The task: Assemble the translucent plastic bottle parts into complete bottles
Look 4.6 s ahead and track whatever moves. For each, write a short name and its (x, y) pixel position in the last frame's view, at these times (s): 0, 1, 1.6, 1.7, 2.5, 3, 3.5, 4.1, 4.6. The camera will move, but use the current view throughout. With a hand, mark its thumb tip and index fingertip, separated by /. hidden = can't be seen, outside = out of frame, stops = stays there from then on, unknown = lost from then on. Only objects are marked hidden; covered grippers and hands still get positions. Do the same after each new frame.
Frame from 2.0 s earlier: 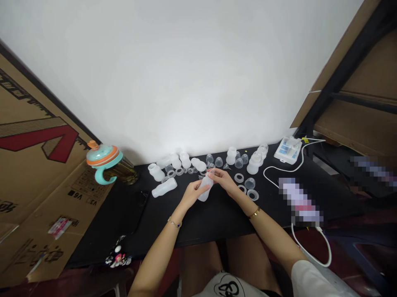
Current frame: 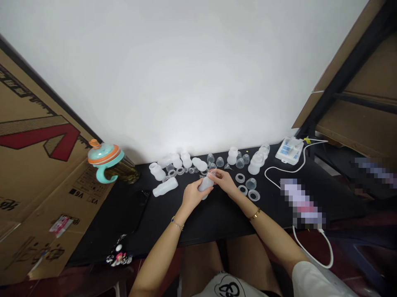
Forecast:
left hand: (212, 187)/(208, 181) (211, 184)/(211, 188) (211, 186)/(211, 187) (211, 186)/(211, 186) (212, 187)/(206, 177) (212, 188)/(205, 178) (208, 182)/(207, 177) (204, 179)/(203, 171) (206, 182)/(203, 172)

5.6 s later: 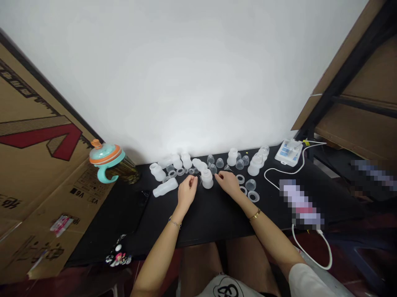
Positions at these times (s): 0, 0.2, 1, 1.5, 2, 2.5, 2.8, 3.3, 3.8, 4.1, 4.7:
clear dome bottle cap: (239, 164) (239, 164) (239, 164) (239, 164) (239, 164) (239, 163) (239, 162) (239, 161) (238, 163) (235, 166) (223, 164)
left hand: (197, 178)/(197, 183) (197, 183)/(195, 192) (198, 187)/(197, 195) (200, 187)/(196, 195) (201, 187)/(196, 196) (202, 186)/(195, 196) (202, 187)/(196, 196) (202, 187)/(196, 196) (200, 185)/(196, 192) (197, 178)/(197, 181) (207, 185)/(202, 176)
right hand: (216, 175)/(219, 182) (216, 181)/(218, 186) (216, 182)/(218, 186) (217, 177)/(218, 181) (225, 167)/(223, 165) (235, 167)/(234, 159) (236, 169)/(235, 163) (236, 169)/(233, 162) (237, 171)/(235, 164) (235, 168)/(235, 160) (221, 166)/(223, 158)

